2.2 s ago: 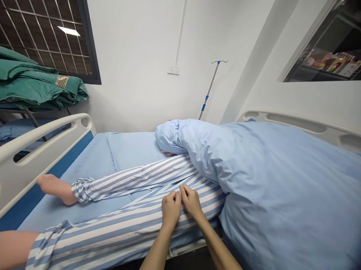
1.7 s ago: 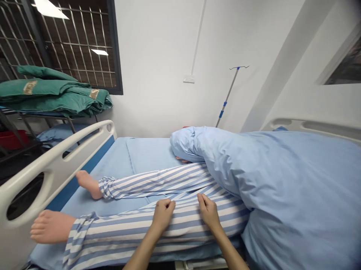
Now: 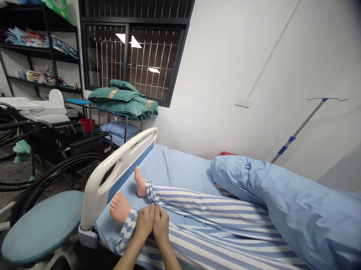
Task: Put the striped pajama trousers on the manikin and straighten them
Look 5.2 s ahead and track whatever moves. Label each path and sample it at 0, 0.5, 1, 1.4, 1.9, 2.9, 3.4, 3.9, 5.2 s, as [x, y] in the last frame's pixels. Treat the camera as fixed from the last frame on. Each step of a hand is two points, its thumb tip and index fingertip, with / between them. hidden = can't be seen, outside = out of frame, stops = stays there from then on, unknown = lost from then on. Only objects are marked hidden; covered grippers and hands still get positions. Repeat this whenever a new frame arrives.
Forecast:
left hand: [154, 207]/[155, 209] [157, 206]/[160, 215] [156, 205]/[160, 212] [157, 206]/[158, 218] [162, 202]/[161, 212] [161, 209]/[161, 218] [167, 201]/[165, 212] [165, 209]/[167, 221] [171, 210]/[173, 222]
right hand: [156, 206]/[154, 217] [161, 206]/[156, 214] [156, 203]/[156, 214] [160, 206]/[156, 217] [164, 205]/[159, 213] [165, 208]/[161, 218] [169, 207]/[163, 215] [169, 206]/[166, 216] [174, 209]/[172, 219]

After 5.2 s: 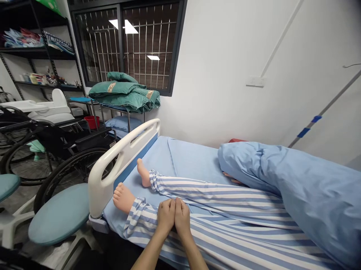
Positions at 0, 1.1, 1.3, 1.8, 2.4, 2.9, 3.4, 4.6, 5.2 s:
left hand: [173, 199]/[175, 210] [175, 200]/[178, 207] [178, 197]/[179, 208] [178, 199]/[180, 210] [180, 201]/[182, 213] [184, 199]/[186, 211] [184, 202]/[187, 212] [190, 202]/[193, 213] [190, 205]/[194, 214]
right hand: [176, 198]/[174, 207] [179, 201]/[178, 210] [181, 201]/[178, 210] [181, 202]/[179, 209] [183, 202]/[182, 211] [188, 201]/[183, 208] [188, 201]/[185, 209] [195, 205]/[191, 212] [196, 207]/[196, 216]

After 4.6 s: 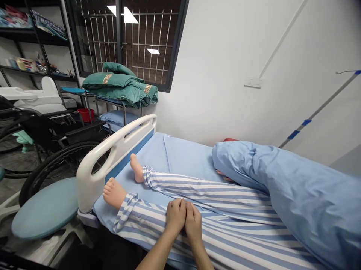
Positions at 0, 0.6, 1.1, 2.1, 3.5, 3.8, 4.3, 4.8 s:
left hand: [183, 198]/[185, 208] [183, 201]/[186, 210] [184, 203]/[187, 212] [184, 205]/[188, 214] [196, 207]/[199, 214] stops
right hand: [187, 201]/[183, 208] [188, 203]/[188, 212] [188, 204]/[186, 212] [188, 204]/[187, 213] [201, 208]/[199, 212] stops

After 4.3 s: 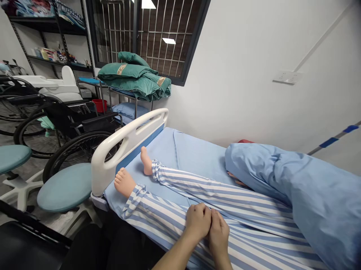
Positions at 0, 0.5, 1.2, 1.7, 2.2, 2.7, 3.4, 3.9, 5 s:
left hand: [205, 207]/[208, 215] [206, 207]/[208, 215] [206, 207]/[208, 215] [205, 208]/[208, 214] [206, 207]/[208, 216] [211, 210]/[215, 219] [211, 211]/[213, 219] [213, 215]/[215, 223] [226, 222]/[229, 231]
right hand: [212, 210]/[209, 216] [212, 210]/[208, 215] [211, 210]/[208, 215] [212, 212]/[211, 221] [213, 212]/[211, 218] [218, 214]/[214, 217] [222, 211]/[226, 225] [223, 214]/[227, 228] [237, 218]/[239, 230]

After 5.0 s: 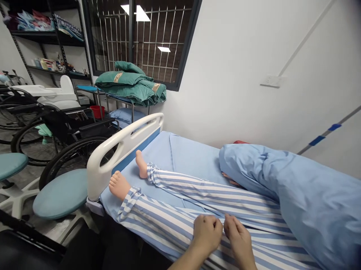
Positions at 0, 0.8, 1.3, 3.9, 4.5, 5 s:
manikin leg in striped pajama trousers: [189, 188] [189, 188] [189, 188] [189, 188] [178, 185] [179, 180]
left hand: [215, 218]/[219, 228] [230, 218]/[235, 234] [228, 223]/[231, 233] [151, 196]/[150, 195] [152, 197]/[151, 198] [149, 197]/[149, 188]
right hand: [224, 214]/[227, 225] [238, 225]/[240, 238] [234, 223]/[238, 234] unknown

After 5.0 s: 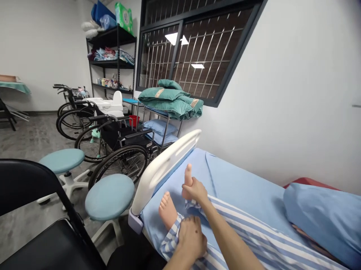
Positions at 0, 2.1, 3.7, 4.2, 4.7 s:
manikin leg in striped pajama trousers: [232, 220] [287, 221] [307, 221] [324, 201] [245, 225]
left hand: [201, 236]/[198, 222] [281, 185]/[241, 156] [314, 173]/[290, 159] outside [198, 208]/[198, 199]
right hand: [184, 185]/[188, 184] [275, 155]/[271, 154] [268, 139]/[265, 138] [360, 106]/[346, 109] [194, 176]/[199, 171]

